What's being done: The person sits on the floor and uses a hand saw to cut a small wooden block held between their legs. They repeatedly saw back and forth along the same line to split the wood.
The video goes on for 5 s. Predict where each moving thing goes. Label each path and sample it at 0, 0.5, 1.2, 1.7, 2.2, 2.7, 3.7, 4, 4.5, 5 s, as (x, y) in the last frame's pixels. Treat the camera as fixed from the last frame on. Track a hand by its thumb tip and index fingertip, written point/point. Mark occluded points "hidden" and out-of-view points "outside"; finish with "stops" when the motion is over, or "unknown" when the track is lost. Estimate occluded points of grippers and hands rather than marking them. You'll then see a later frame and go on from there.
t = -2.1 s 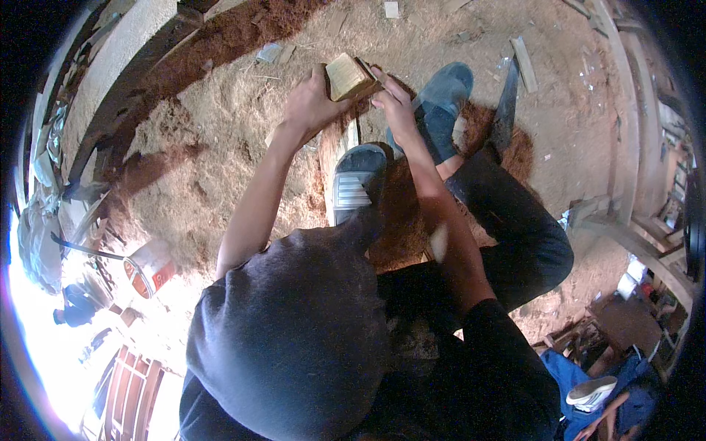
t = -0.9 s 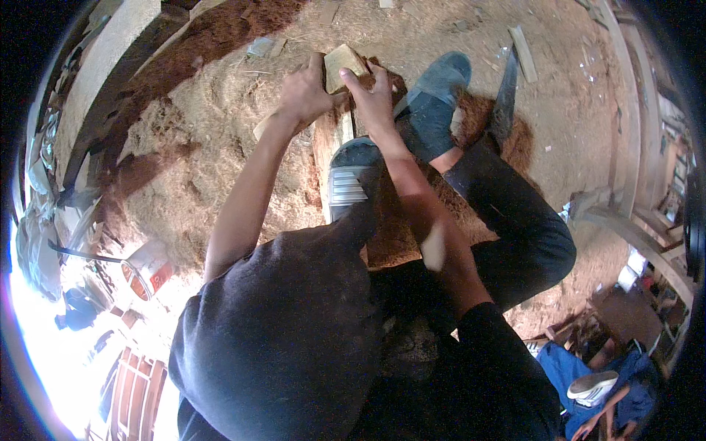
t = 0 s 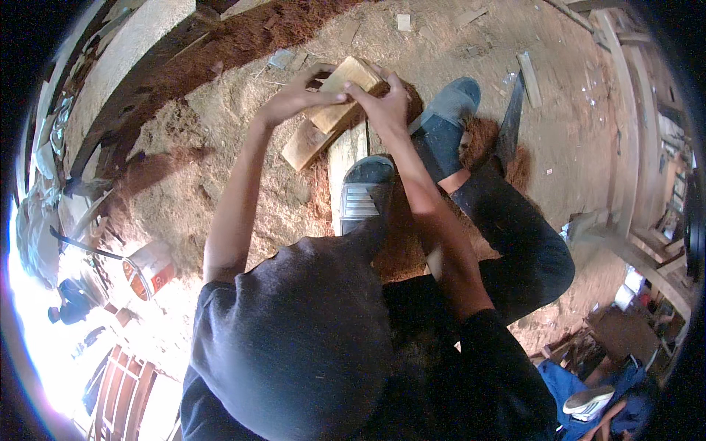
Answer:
short wooden block: (342, 94) (315, 24) (321, 112) (324, 111) (326, 114) (325, 113) (322, 117) stops
long wooden block: (320, 130) (365, 85) (354, 123) (398, 105) (401, 107) (404, 108) (404, 109) (404, 108) (404, 109) (399, 113)
left hand: (340, 98)/(329, 67) (322, 29)/(294, 14) (325, 119)/(322, 117) (292, 113)/(293, 116) (302, 102)/(295, 125) (306, 105)/(296, 124) stops
right hand: (343, 86)/(367, 68) (352, 59)/outside (350, 125)/(344, 91) (353, 122)/(340, 90) (353, 129)/(347, 91) (353, 128)/(345, 91) (352, 129)/(343, 94) (349, 127)/(342, 92) (347, 126)/(341, 89) (348, 120)/(339, 96)

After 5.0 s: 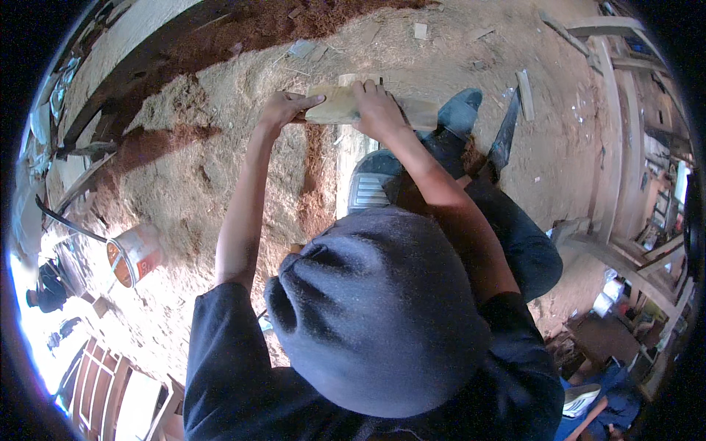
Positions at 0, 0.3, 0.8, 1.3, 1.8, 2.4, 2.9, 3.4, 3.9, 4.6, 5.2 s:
long wooden block: (410, 112) (412, 113) (411, 110) (412, 115) (409, 114) (407, 115) (408, 116) (384, 111) (372, 111) (384, 111) (387, 111)
hand saw: (504, 137) (504, 137) (504, 137) (504, 137) (504, 137) (504, 137) (504, 137) (504, 137) (488, 133) (479, 114) (387, 118)
left hand: (323, 98)/(309, 110) (323, 98)/(310, 109) (322, 101)/(307, 112) (353, 101)/(332, 111) (348, 100)/(330, 104) (341, 98)/(325, 103) (348, 100)/(329, 105) (344, 98)/(328, 103) (338, 98)/(321, 102) (339, 98)/(317, 107) (344, 100)/(324, 110)
right hand: (361, 114)/(356, 90) (361, 116)/(356, 90) (358, 119)/(352, 87) (354, 122)/(357, 88) (351, 118)/(354, 88) (343, 121)/(355, 87) (342, 123)/(357, 91) (422, 111)/(431, 91) (471, 162)/(476, 157) (457, 149)/(455, 153) (380, 178)/(376, 186)

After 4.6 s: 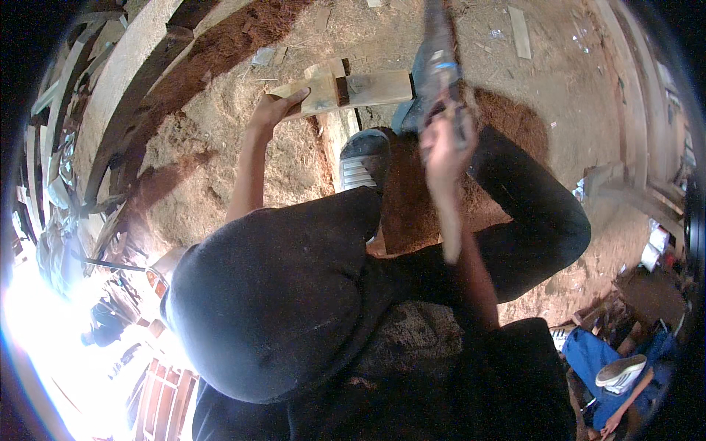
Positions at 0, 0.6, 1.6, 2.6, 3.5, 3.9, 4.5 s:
hand saw: (440, 64) (346, 99) (345, 99) (354, 97) (348, 116) stops
right hand: (434, 109)/(434, 113) (365, 160)/(365, 168) (365, 165)/(364, 177) (369, 156)/(364, 167) (356, 177)/(357, 186) (355, 178)/(357, 188) (358, 173)/(356, 185)

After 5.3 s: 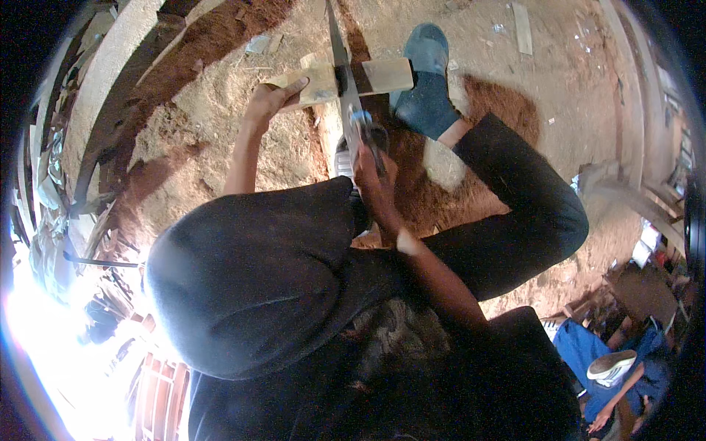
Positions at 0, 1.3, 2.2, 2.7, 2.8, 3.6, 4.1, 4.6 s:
short wooden block: (306, 86) (307, 87) (312, 87) (317, 102) (287, 99) (219, 150) stops
hand saw: (349, 94) (346, 81) (352, 58) (482, 102) (481, 103) (438, 87) (381, 99) (389, 120)
left hand: (307, 79)/(294, 96) (308, 81)/(294, 97) (307, 79)/(295, 91) (313, 97)/(289, 55) (291, 97)/(264, 63) (291, 116)/(254, 83) (319, 104)/(291, 78) (335, 122)/(305, 97)
right hand: (361, 156)/(356, 162) (358, 140)/(352, 152) (359, 112)/(354, 124) (488, 163)/(478, 178) (489, 166)/(479, 183) (461, 155)/(453, 171) (413, 162)/(409, 173) (416, 202)/(416, 201)

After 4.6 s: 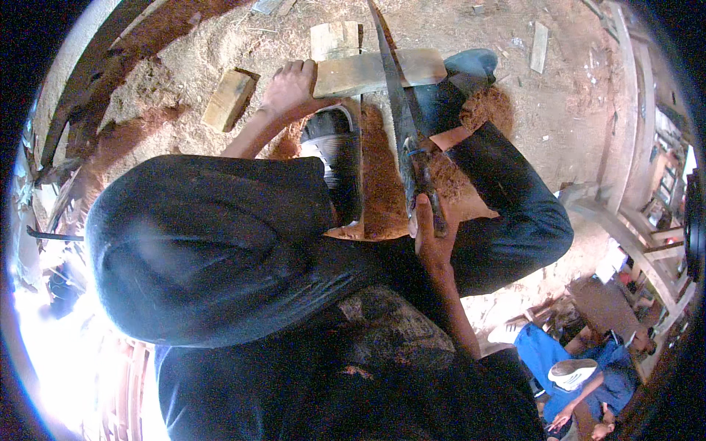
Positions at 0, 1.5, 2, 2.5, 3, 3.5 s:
long wooden block: (373, 72) (402, 77) (404, 79) stops
hand saw: (402, 110) (420, 136) (408, 136) (409, 129) (405, 112) (412, 147)
left hand: (337, 101)/(308, 69) (385, 103)/(365, 65) (382, 101)/(365, 61) (385, 101)/(370, 62) (382, 103)/(365, 64) (383, 104)/(366, 67)
right hand: (416, 199)/(415, 198) (424, 225)/(426, 215) (412, 218)/(411, 226) (409, 203)/(408, 216) (403, 177)/(402, 188) (409, 207)/(410, 210)

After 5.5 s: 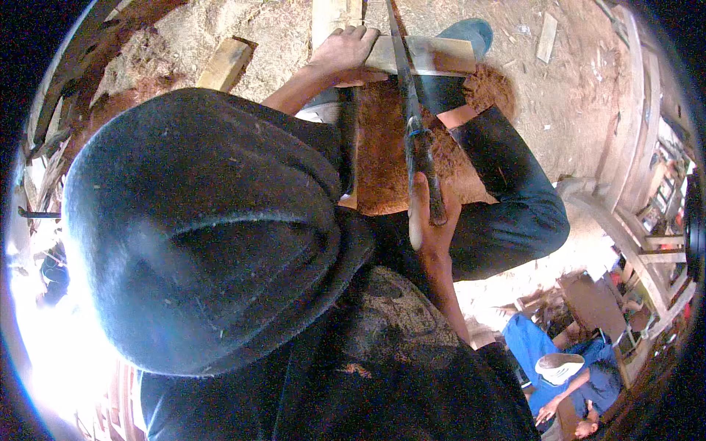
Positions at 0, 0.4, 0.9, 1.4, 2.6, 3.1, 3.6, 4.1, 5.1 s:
hand saw: (409, 97) (405, 79) (407, 104) (411, 105) (408, 99) (400, 59) (407, 91) (410, 101) (392, 57)
right hand: (414, 180)/(416, 172) (403, 146)/(402, 161) (403, 160)/(402, 174) (407, 166)/(404, 175) (399, 162)/(400, 172) (394, 126)/(394, 142) (403, 160)/(399, 161) (405, 163)/(407, 169) (383, 120)/(390, 117)

